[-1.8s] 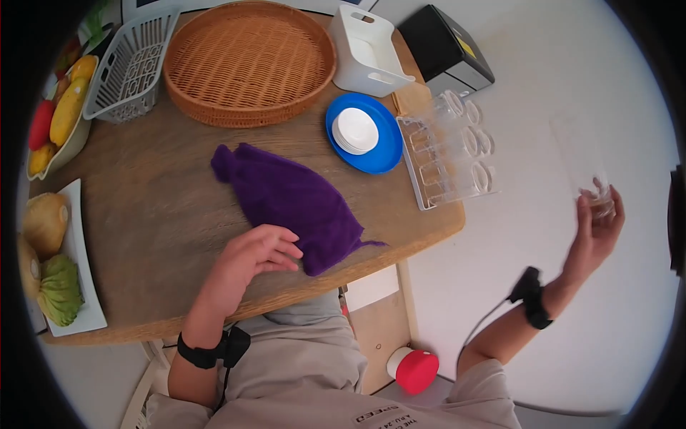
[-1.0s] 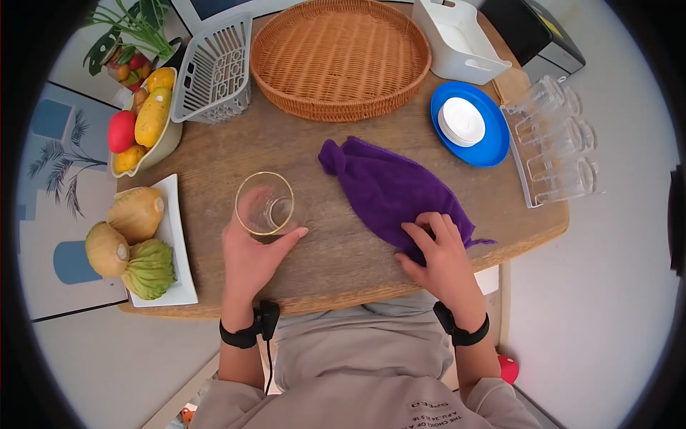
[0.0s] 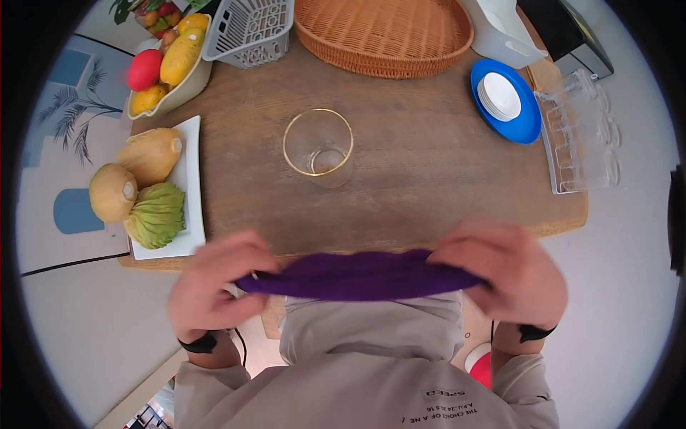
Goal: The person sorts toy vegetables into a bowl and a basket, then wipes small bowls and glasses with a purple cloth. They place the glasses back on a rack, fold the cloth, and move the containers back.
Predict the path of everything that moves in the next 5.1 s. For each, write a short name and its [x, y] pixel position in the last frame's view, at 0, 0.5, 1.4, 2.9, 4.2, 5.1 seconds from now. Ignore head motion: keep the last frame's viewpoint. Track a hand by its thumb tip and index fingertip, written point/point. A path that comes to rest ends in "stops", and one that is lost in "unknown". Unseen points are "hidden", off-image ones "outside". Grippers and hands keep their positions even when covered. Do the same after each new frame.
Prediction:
purple cloth: [362, 276] [312, 118] [357, 165] [370, 139] [470, 201] [446, 226]
gold-rimmed drinking glass: [320, 149] [320, 149] [332, 138] [342, 127] [365, 136] [293, 115]
left hand: [261, 292]/[271, 271] [226, 133]/[225, 126] [326, 177]/[301, 105] [378, 150]/[347, 84] [396, 147]/[369, 87] [377, 211]/[356, 114]
right hand: [467, 283]/[445, 258] [414, 140]/[397, 110] [346, 170]/[350, 115] [396, 124]/[370, 137] [514, 200]/[496, 183] [483, 265]/[460, 249]

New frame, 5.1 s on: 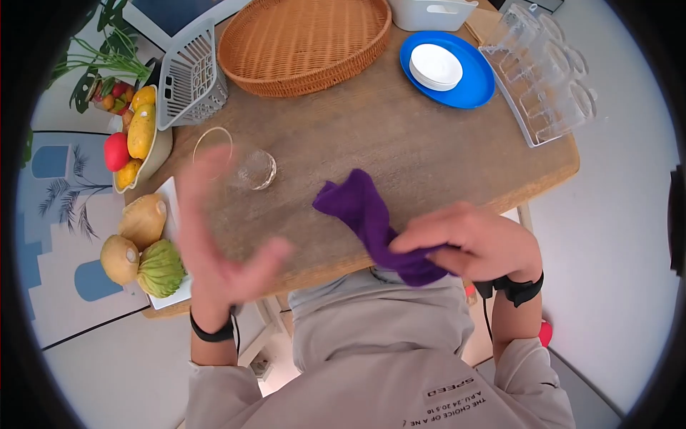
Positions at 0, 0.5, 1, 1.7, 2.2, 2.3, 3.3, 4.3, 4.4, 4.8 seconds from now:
purple cloth: [375, 225] [362, 261] [342, 214] [333, 217] [333, 225] [337, 226] [355, 223] [341, 234] [327, 226] [234, 239]
left hand: [288, 233]/[232, 166] [290, 275]/[286, 264] [254, 223]/[254, 208] [238, 236]/[237, 223] [273, 276]/[262, 253] [282, 263]/[270, 238] [339, 255]/[334, 237] [313, 247]/[308, 228] [306, 236]/[297, 218] [188, 229]/[204, 204]
right hand: [433, 253]/[394, 245] [446, 235]/[412, 218] [417, 153]/[413, 146] [422, 166]/[415, 156] [443, 208]/[430, 199] [428, 208]/[416, 194] [423, 232]/[416, 213] [379, 244]/[357, 208] [358, 244]/[332, 199] [265, 272]/[226, 191]

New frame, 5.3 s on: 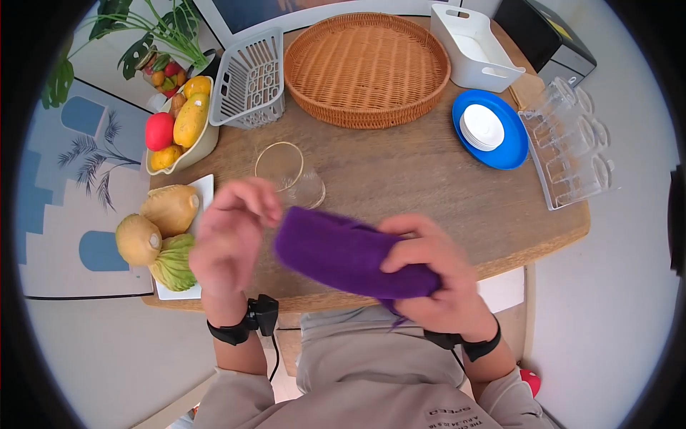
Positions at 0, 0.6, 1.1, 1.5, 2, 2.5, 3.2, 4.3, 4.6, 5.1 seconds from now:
purple cloth: [352, 255] [435, 206] [341, 198] [342, 218] hidden hidden [440, 159] stops
gold-rimmed drinking glass: [290, 177] [331, 197] [343, 216] [355, 234] hidden hidden [343, 215] [630, 168] [606, 162] [600, 173]
left hand: [239, 230]/[249, 200] [354, 225]/[323, 159] [366, 244]/[340, 171] [367, 244]/[339, 179] [363, 248]/[351, 197] [373, 240]/[323, 182] [360, 229]/[324, 186] [340, 166]/[351, 181] [336, 164]/[347, 178] [336, 168]/[345, 182]
right hand: [396, 291]/[383, 255] [472, 258]/[468, 205] [358, 212]/[370, 190] [377, 223]/[369, 195] [348, 234]/[342, 224] [335, 220]/[332, 210] [490, 238]/[496, 218] [632, 168]/[645, 162] [609, 165]/[619, 157] [599, 145]/[608, 133]

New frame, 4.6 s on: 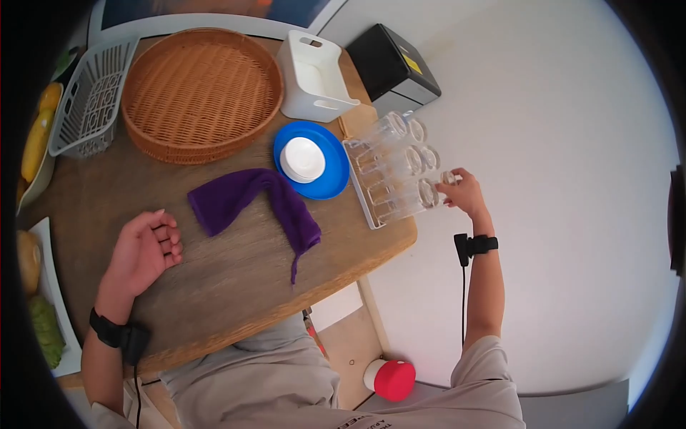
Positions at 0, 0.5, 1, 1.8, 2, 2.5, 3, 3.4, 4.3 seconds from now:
purple cloth: [260, 191] [260, 191] [260, 191] [262, 184] [252, 201] [252, 212] [324, 342] [196, 306] [147, 214]
gold-rimmed drinking glass: [420, 161] [421, 160] [499, 149] [153, 274] [156, 257] [146, 251] stops
left hand: [159, 208]/[169, 224] [159, 213]/[168, 228] [159, 214]/[169, 230] [176, 301]/[139, 238] [176, 285]/[141, 222] [181, 327]/[130, 288] [286, 338]/[295, 314] [101, 356]/[96, 328] [109, 284]/[114, 290]
right hand: [438, 186]/[449, 177] [428, 169]/[440, 157] [493, 161]/[510, 150] [290, 262]/[294, 235] [305, 282]/[308, 266] [303, 259]/[307, 245] [351, 316]/[353, 312] [329, 282]/[322, 269] [181, 261]/[182, 231]

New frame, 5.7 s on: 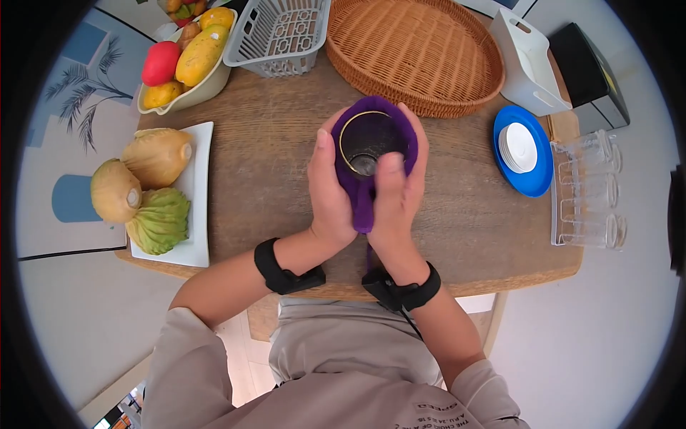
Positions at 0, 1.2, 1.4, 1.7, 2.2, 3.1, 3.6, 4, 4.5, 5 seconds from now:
purple cloth: [362, 191] [433, 187] [476, 240] [470, 353] [397, 279] [382, 245] [381, 256] [386, 231] [376, 344] [380, 250]
left hand: [313, 128]/[362, 113] [348, 151]/[339, 101] [431, 260]/[455, 212] [436, 336]/[444, 318] [311, 246]/[318, 235] [250, 245]/[272, 231] [263, 231]/[271, 220] [271, 197]/[279, 190] [234, 291]/[234, 282] [279, 215]/[277, 205]
right hand: [372, 155]/[399, 107] [481, 169]/[461, 166] [496, 218]/[482, 216] [484, 365]/[480, 341] [482, 261]/[477, 245] [520, 266]/[521, 257] [499, 235]/[499, 227] [506, 224]/[506, 217] [524, 306]/[527, 298] [484, 221]/[481, 213]

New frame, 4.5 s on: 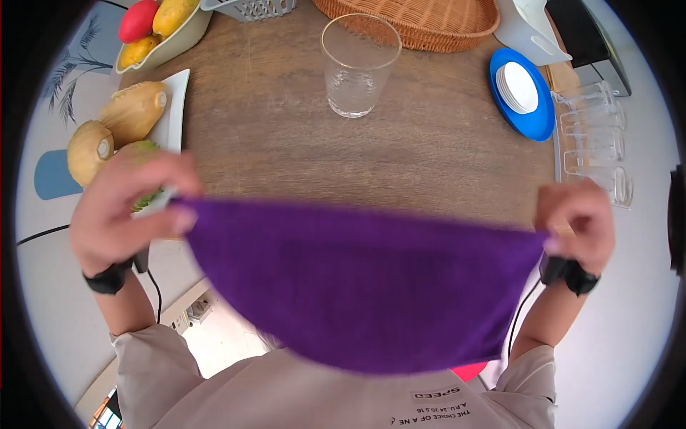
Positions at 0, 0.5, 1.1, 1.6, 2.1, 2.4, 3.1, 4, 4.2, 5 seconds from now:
purple cloth: [364, 284] [369, 181] [368, 173] [371, 175] [373, 177] [372, 190] [373, 214] [369, 197] [365, 198] [380, 204]
left hand: [190, 222]/[191, 213] [253, 145]/[251, 135] [275, 231]/[280, 197] [262, 207]/[266, 172] [264, 146]/[273, 124] [243, 173]/[252, 154] [266, 240]/[265, 225] [256, 191]/[272, 175] [252, 196]/[270, 184] [387, 223]/[387, 171]
right hand: [544, 246]/[546, 236] [486, 156]/[483, 147] [481, 233]/[475, 208] [495, 239]/[487, 229] [466, 164]/[467, 134] [488, 189]/[491, 174] [481, 248]/[482, 239] [468, 215]/[474, 207] [465, 215]/[469, 213] [447, 213]/[463, 218]

